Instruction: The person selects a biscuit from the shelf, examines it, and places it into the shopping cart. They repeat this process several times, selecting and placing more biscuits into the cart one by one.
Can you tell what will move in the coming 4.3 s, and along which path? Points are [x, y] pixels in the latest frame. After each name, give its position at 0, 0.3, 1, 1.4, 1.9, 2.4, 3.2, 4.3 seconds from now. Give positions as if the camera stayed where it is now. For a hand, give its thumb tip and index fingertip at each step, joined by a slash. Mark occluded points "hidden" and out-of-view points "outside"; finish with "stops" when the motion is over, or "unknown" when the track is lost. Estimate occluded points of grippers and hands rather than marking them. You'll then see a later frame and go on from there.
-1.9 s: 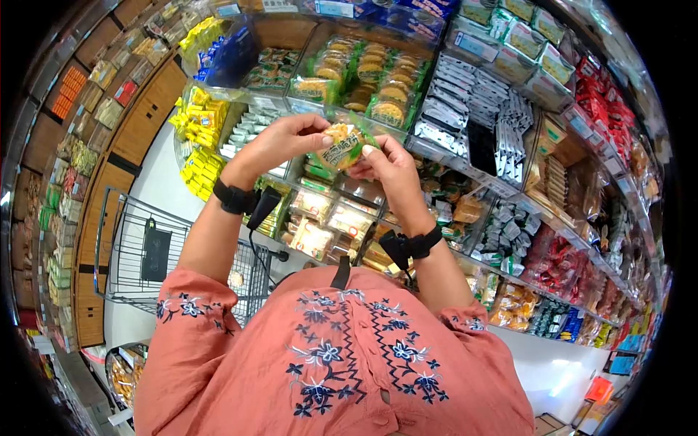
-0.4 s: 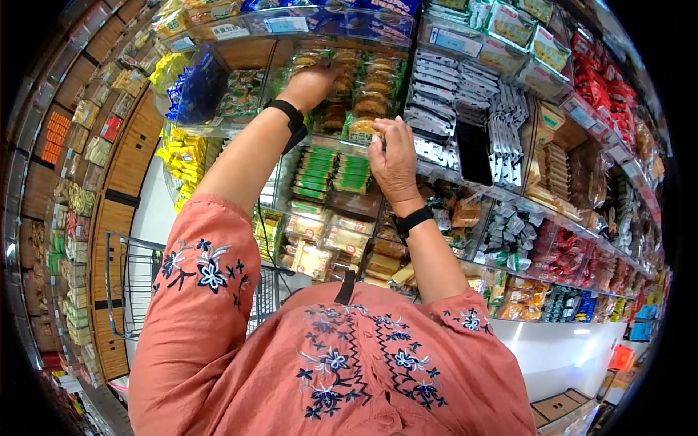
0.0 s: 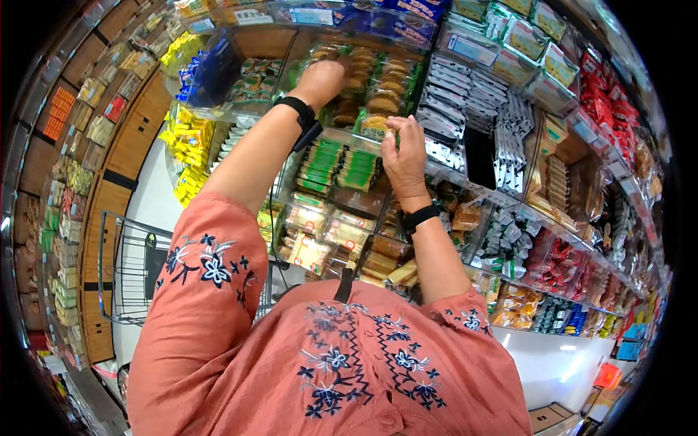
round biscuit in green wrapper: [309, 82] [297, 106] hidden hidden hidden hidden hidden hidden
round biscuit in green wrapper: hidden hidden [237, 292] [237, 292] [236, 289] [177, 266] [255, 213] [351, 74]
left hand: [344, 80]/[344, 66] [283, 95]/[276, 81] [209, 300]/[214, 302] [236, 292]/[229, 295] [241, 286]/[232, 293] [166, 270]/[178, 256] [232, 201]/[254, 203] [350, 71]/[345, 64]
right hand: [392, 135]/[390, 124] [383, 143]/[381, 133] [260, 252]/[258, 252] [234, 266]/[236, 267] [232, 271]/[234, 273] [208, 257]/[209, 256] [277, 200]/[279, 203] [402, 157]/[397, 150]

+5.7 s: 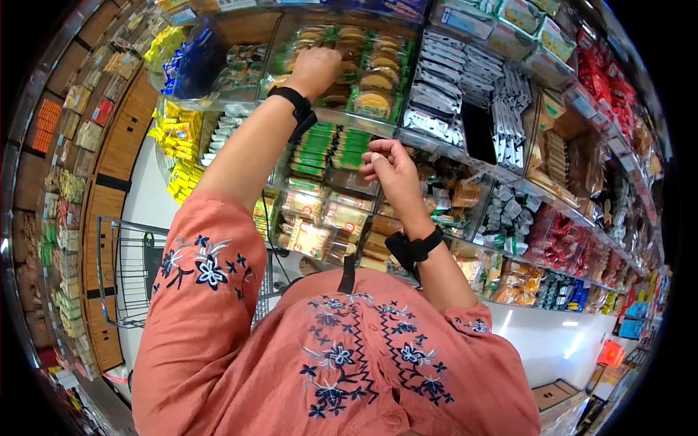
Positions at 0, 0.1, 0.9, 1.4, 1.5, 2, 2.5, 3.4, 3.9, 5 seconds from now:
round biscuit in green wrapper: [225, 269] [225, 269] [225, 269] [225, 269] [225, 269] [225, 271] [178, 262] [279, 159] [323, 149] [339, 75]
left hand: [331, 67]/[334, 57] [334, 61]/[331, 48] [217, 281]/[220, 285] [226, 269]/[214, 268] [229, 267]/[214, 267] [228, 267]/[217, 273] [166, 268]/[177, 254] [238, 162]/[247, 151] [315, 139]/[312, 128] [332, 67]/[330, 55]
right hand: [374, 155]/[371, 147] [369, 154]/[365, 147] [250, 255]/[253, 256] [240, 265]/[243, 267] [240, 265]/[243, 267] [234, 268]/[238, 270] [221, 260]/[223, 262] [296, 154]/[293, 155] [339, 141]/[335, 139] [380, 107]/[379, 101]

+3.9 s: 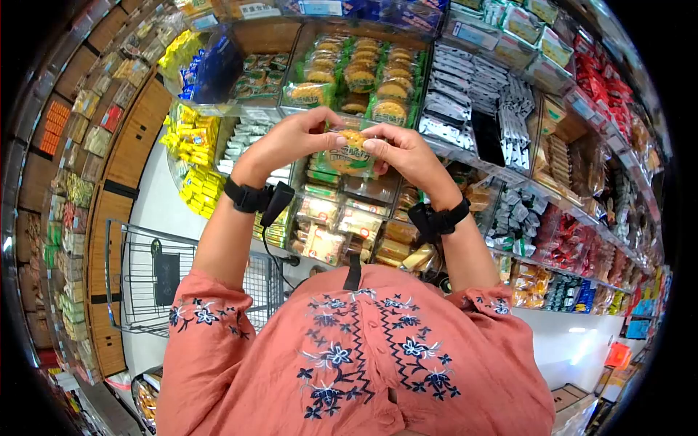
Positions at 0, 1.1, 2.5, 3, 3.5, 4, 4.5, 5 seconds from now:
round biscuit in green wrapper: [350, 150] [357, 84] hidden hidden hidden hidden hidden hidden
round biscuit in green wrapper: [229, 261] [229, 261] [229, 261] [229, 261] [229, 261] [232, 258] [243, 275] [228, 277]
left hand: [344, 141]/[340, 131] [352, 76]/[349, 65] [202, 214]/[198, 211] [223, 284]/[221, 286] [230, 263]/[223, 260] [232, 260]/[227, 257] [247, 277]/[237, 275] [225, 277]/[228, 282]
right hand: [367, 143]/[362, 142] [399, 114]/[398, 108] [391, 109]/[389, 104] [286, 233]/[286, 229] [258, 273]/[257, 271] [254, 275]/[255, 273] [256, 279]/[256, 276] [252, 270]/[253, 270]

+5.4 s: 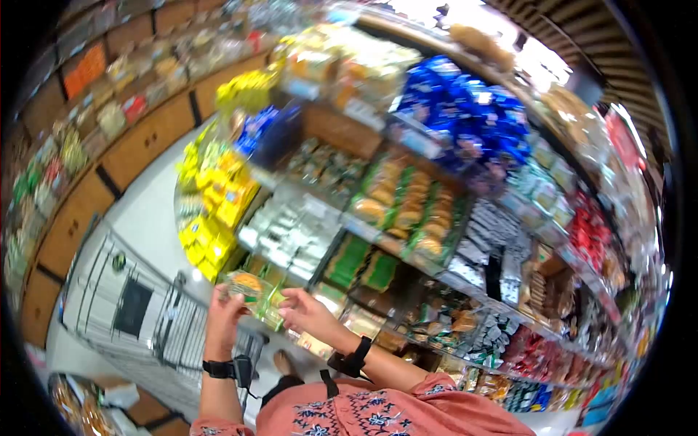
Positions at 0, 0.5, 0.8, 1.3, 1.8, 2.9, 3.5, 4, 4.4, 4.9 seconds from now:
round biscuit in green wrapper: [250, 290] [409, 263] [428, 270] [423, 282] [434, 228] hidden hidden hidden hidden hidden
left hand: [240, 295]/[235, 282] [392, 262]/[390, 255] [412, 263]/[409, 262] [412, 288]/[416, 273] [425, 226]/[427, 214] [408, 220]/[418, 210] [399, 217]/[412, 205] [407, 246]/[409, 231] [272, 304]/[263, 294] [207, 349]/[199, 348]
right hand: [283, 312]/[282, 295] [425, 274]/[418, 266] [446, 277]/[436, 270] [430, 292]/[425, 283] [448, 282]/[444, 272] [426, 312]/[424, 303] [421, 325]/[420, 316] [414, 335]/[412, 327] [382, 345]/[378, 340] [326, 355]/[322, 355]

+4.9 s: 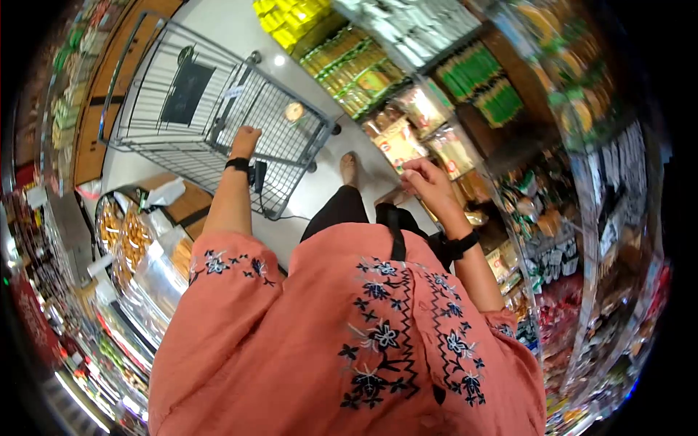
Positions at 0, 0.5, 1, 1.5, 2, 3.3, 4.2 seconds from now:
round biscuit in green wrapper: [293, 111] [293, 111] [293, 109] [286, 122] [394, 183] [521, 315] [484, 247]
left hand: [261, 131]/[253, 130] [296, 125]/[286, 113] [298, 118]/[287, 110] [281, 120]/[275, 122] [361, 167]/[364, 150] [524, 286]/[522, 275] [483, 226]/[486, 208]
right hand: [409, 171]/[403, 169] [376, 174]/[374, 175] [387, 187]/[387, 187] [403, 210]/[403, 208] [464, 244]/[456, 236] [518, 296]/[517, 277] [452, 240]/[437, 233]

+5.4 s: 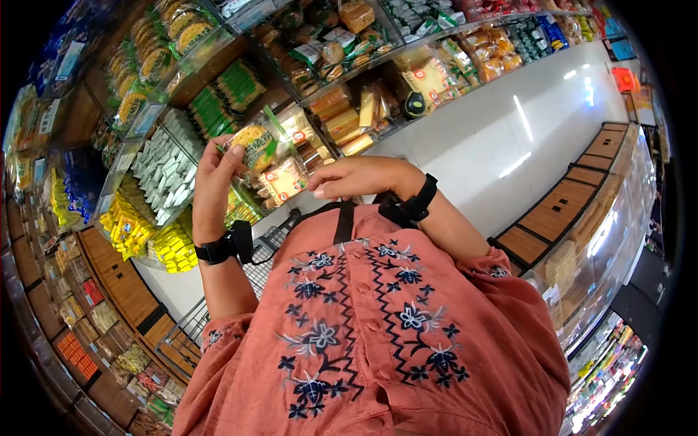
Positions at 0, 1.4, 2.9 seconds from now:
round biscuit in green wrapper: [256, 146] [143, 65] hidden
left hand: [237, 146]/[239, 140] [129, 66]/[125, 61] [153, 73]/[144, 63]
right hand: [319, 196]/[314, 194] [369, 144]/[360, 144] [348, 104]/[342, 106]

